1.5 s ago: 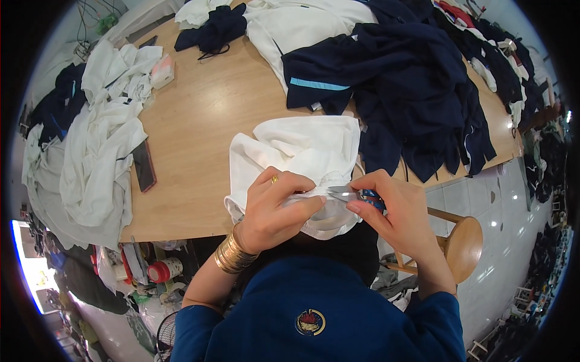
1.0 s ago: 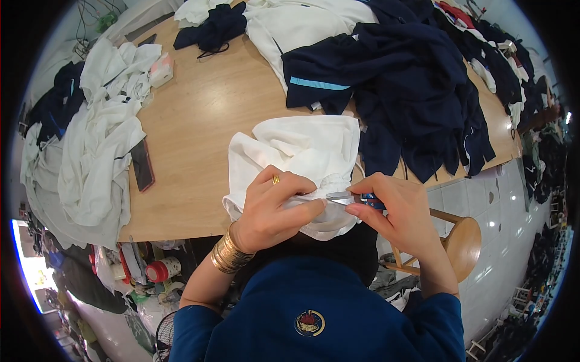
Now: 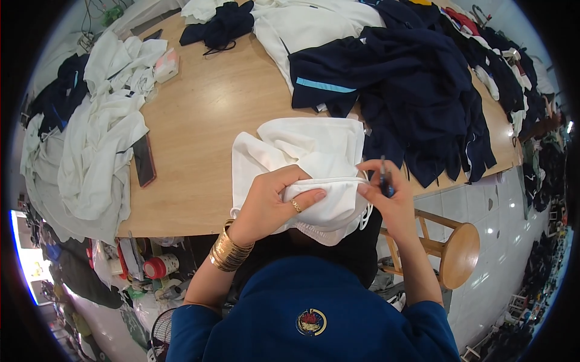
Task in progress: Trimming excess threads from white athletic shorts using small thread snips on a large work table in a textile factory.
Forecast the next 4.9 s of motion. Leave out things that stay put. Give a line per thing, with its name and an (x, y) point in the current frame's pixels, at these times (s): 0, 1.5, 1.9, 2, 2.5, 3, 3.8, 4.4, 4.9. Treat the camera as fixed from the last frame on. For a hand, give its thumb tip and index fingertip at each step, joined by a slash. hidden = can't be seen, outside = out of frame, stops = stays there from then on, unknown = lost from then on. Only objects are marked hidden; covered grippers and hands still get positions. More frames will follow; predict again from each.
white athletic shorts: (302, 167) (294, 167) (298, 165) (298, 164) (280, 184) (280, 180) (287, 182) (295, 170) (293, 170)
blue thread snips: (385, 179) (352, 177) (354, 195) (346, 195) (362, 158) (352, 149) (369, 157) (370, 191) (349, 193)
left hand: (322, 195)/(312, 191) (311, 194)/(304, 186) (315, 193)/(308, 182) (313, 193)/(306, 181) (336, 178)/(326, 169) (332, 174)/(323, 164) (346, 184)/(337, 172) (314, 199)/(308, 187) (312, 202)/(309, 184)
right hand: (357, 186)/(357, 178) (335, 185)/(337, 173) (326, 187)/(326, 178) (325, 196)/(324, 175) (341, 160)/(351, 159) (333, 158)/(341, 161) (354, 166)/(356, 166) (343, 192)/(344, 176) (338, 208)/(350, 182)

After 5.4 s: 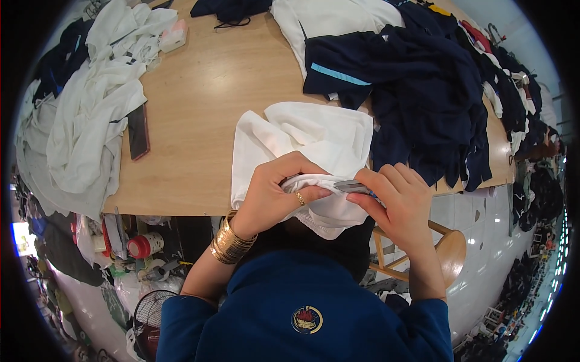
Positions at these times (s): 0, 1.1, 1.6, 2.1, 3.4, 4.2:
blue thread snips: (357, 187) (352, 188) (353, 186) (353, 188) (378, 187) (358, 186)
left hand: (325, 195)/(324, 177) (326, 197)/(322, 180) (327, 197)/(322, 183) (331, 199)/(325, 186) (325, 198)/(317, 188) (331, 196)/(326, 184)
right hand: (350, 197)/(363, 176) (345, 198)/(359, 180) (346, 197)/(359, 178) (345, 199)/(358, 178) (341, 191)/(347, 180) (348, 183)/(349, 175)

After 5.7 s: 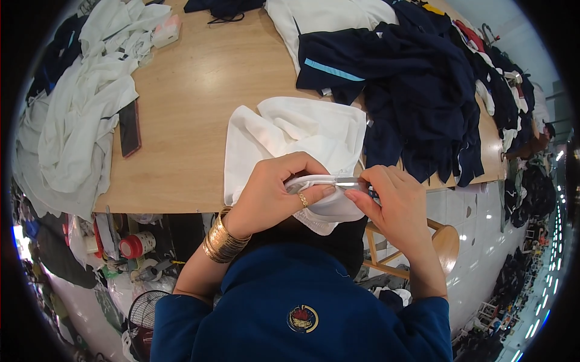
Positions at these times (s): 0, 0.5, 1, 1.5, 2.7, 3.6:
blue thread snips: (357, 185) (357, 184) (374, 187) (360, 188) (331, 150) (329, 151)
left hand: (328, 192)/(323, 182) (329, 192)/(323, 181) (328, 191)/(323, 178) (319, 177)/(325, 163) (301, 144)/(299, 144) (300, 145)/(299, 142)
right hand: (345, 196)/(367, 186) (344, 195)/(367, 186) (346, 204)/(360, 176) (338, 192)/(349, 166) (328, 162)/(339, 146) (318, 158)/(338, 149)

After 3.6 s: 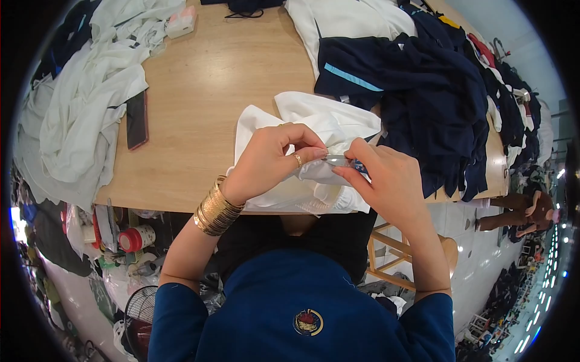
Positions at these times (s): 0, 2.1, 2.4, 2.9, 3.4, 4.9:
white athletic shorts: (310, 156) (318, 165) (318, 165) (323, 165) (324, 162) (332, 161)
blue thread snips: (349, 163) (390, 151) (385, 155) (392, 190) (384, 179) (373, 183)
left hand: (320, 154)/(318, 151) (312, 147)/(320, 131) (323, 161)/(330, 143) (324, 155)/(331, 157) (349, 174)/(358, 161) (357, 173)/(355, 163)
right hand: (338, 169)/(358, 161) (374, 152)/(371, 152) (368, 155)/(365, 153) (374, 177)/(380, 164) (360, 180)/(363, 162) (371, 190)/(387, 179)

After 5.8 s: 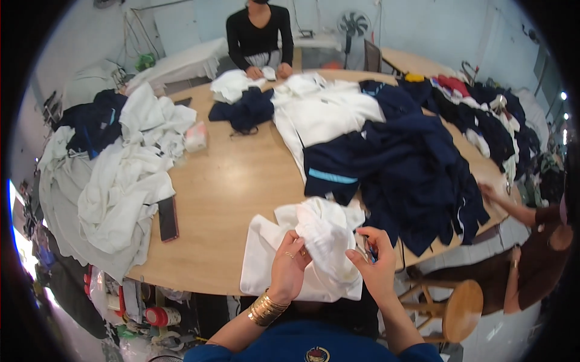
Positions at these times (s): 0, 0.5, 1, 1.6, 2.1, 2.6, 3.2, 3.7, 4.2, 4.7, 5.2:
white athletic shorts: (306, 249) (252, 202) (223, 205) (407, 279) (494, 326) (442, 343) (411, 334) outside outside hidden hidden
blue thread snips: (368, 251) (344, 214) (346, 213) (346, 213) (346, 213) (346, 213) (346, 213) (346, 213) (346, 213) (346, 213) (336, 213)
left hand: (300, 238)/(309, 230) (225, 147)/(233, 131) (205, 128)/(225, 116) (320, 222)/(347, 216) (398, 325)/(409, 325) (386, 318)/(395, 318) (371, 347)/(375, 342) (364, 340)/(368, 333) (356, 327)/(362, 323) (336, 318)/(346, 312) (331, 279)/(338, 274)
right hand: (347, 249)/(359, 233) (344, 221)/(349, 207) (255, 203)/(261, 178) (510, 297)/(523, 276) (511, 319)/(518, 319) (447, 341)/(453, 333) (377, 330)/(376, 326) outside (355, 333)/(352, 334) (398, 271)/(397, 268) (342, 221)/(344, 213)

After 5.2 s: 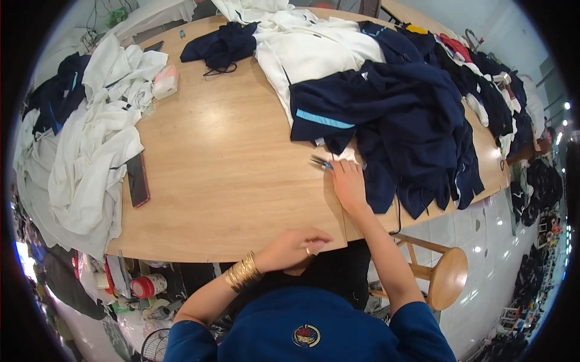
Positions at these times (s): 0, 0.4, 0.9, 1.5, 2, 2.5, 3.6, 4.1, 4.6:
blue thread snips: (325, 164) (344, 190) (346, 187) (419, 220) (428, 208) (501, 255) (368, 213) (287, 194) (306, 216)
white shorts with navy stripes: (308, 56) (314, 52) (332, 47) (261, 195) (244, 230) (277, 214) (256, 144) (238, 155) (224, 196)
left hand: (321, 243)/(329, 236) (280, 98)/(280, 98) (260, 24)/(266, 22) (326, 216)/(329, 223) (301, 228)/(307, 233) (277, 186)/(283, 193) (235, 218)/(231, 189) (234, 206)/(238, 189) (256, 225)/(252, 196)
right hand: (332, 173)/(333, 164) (349, 195)/(348, 189) (346, 192)/(345, 188) (427, 212)/(419, 206) (421, 194)/(423, 180) (494, 234)/(526, 237) (357, 209)/(355, 199) (273, 197)/(276, 171) (284, 227)/(286, 218)

